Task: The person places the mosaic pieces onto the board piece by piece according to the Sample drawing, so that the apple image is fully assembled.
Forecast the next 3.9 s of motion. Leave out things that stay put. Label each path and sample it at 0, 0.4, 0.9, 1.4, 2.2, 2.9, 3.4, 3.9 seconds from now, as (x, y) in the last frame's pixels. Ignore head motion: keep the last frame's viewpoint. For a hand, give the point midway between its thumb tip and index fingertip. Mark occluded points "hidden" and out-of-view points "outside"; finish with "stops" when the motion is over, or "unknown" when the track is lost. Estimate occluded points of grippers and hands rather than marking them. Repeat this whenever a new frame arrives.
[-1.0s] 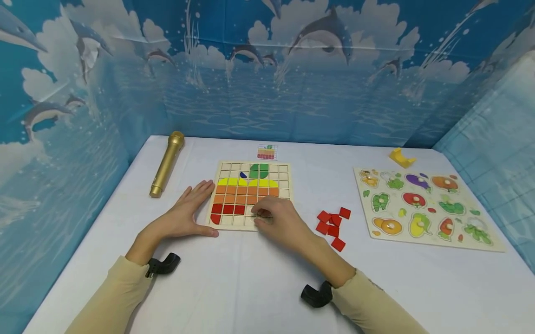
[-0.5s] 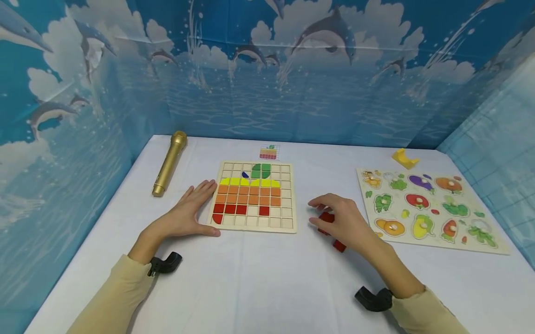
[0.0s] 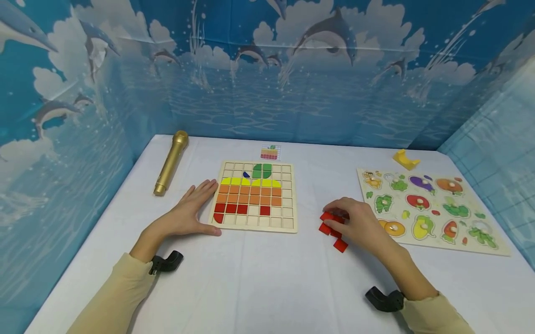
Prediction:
red square mosaic tile: (327, 217) (326, 217) (315, 212) (270, 208) (254, 209) stops
right hand: (332, 217) (330, 217) (315, 212) (273, 209) (262, 209) (308, 208) (348, 209) (354, 216)

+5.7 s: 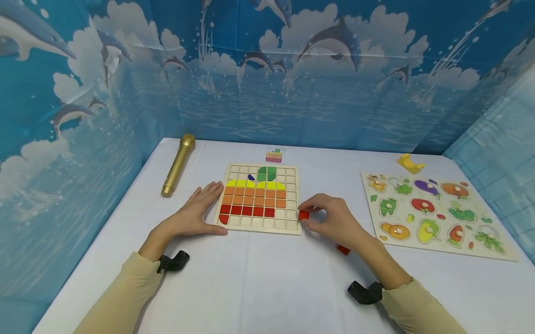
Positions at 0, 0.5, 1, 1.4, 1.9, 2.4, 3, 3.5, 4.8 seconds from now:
red square mosaic tile: (304, 214) (258, 213) (237, 217) (235, 218) stops
right hand: (309, 216) (262, 213) (241, 216) (240, 219) (240, 220) (241, 223) (260, 221) (311, 223) (327, 225)

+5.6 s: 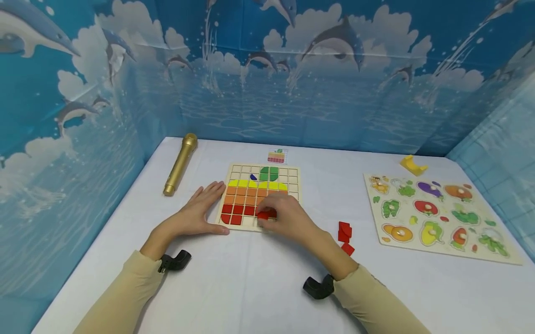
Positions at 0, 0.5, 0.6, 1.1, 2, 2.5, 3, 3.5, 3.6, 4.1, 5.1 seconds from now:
red square mosaic tile: (263, 215) (247, 219) stops
red quarter-circle mosaic tile: (347, 231) (347, 231) (347, 231) (347, 231) (346, 229) (346, 228) (343, 226) (310, 218) (302, 218) (285, 221) (281, 224)
right hand: (266, 218) (250, 222) (250, 221) (264, 220) (334, 221) (351, 228) (346, 226) (314, 221) (307, 221) (290, 223) (287, 225)

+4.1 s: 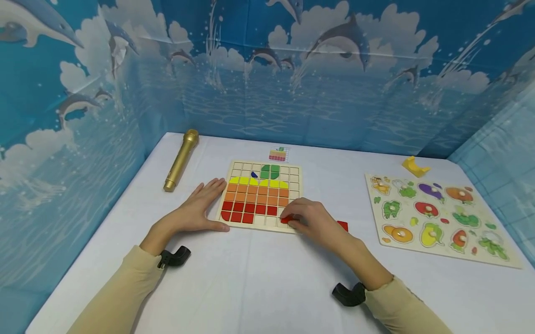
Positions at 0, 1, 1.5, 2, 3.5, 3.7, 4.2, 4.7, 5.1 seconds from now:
red square mosaic tile: (343, 225) (343, 225) (343, 225) (343, 225) (324, 214) (311, 211) (287, 210) (283, 210) (283, 211)
right hand: (291, 222) (288, 224) (312, 219) (341, 228) (328, 215) (315, 212) (292, 212) stops

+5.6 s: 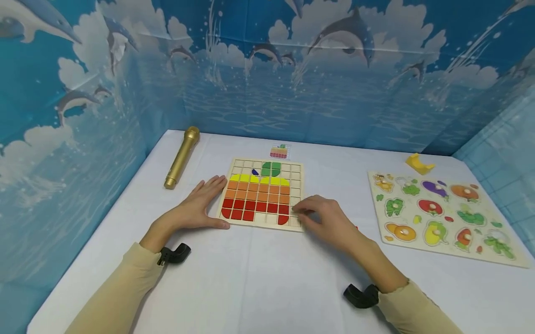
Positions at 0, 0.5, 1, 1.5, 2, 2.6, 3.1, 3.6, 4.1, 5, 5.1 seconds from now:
red square mosaic tile: (353, 229) (353, 229) (353, 229) (357, 229) (340, 223) (282, 213) (262, 216) stops
right hand: (304, 215) (345, 225) (353, 230) (360, 231) (343, 223) (286, 215) (266, 217) (265, 218) (283, 220) (351, 243) (353, 244)

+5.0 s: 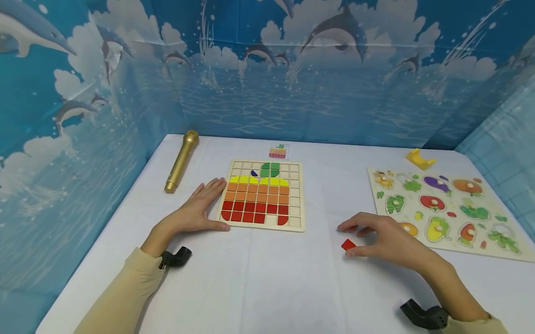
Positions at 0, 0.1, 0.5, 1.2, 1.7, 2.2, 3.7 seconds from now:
red square mosaic tile: (349, 245) (349, 245) (349, 245) (343, 242) (338, 237) (307, 222) hidden
right hand: (349, 241) (351, 242) (354, 247) (349, 245) (343, 239) (312, 225) unknown

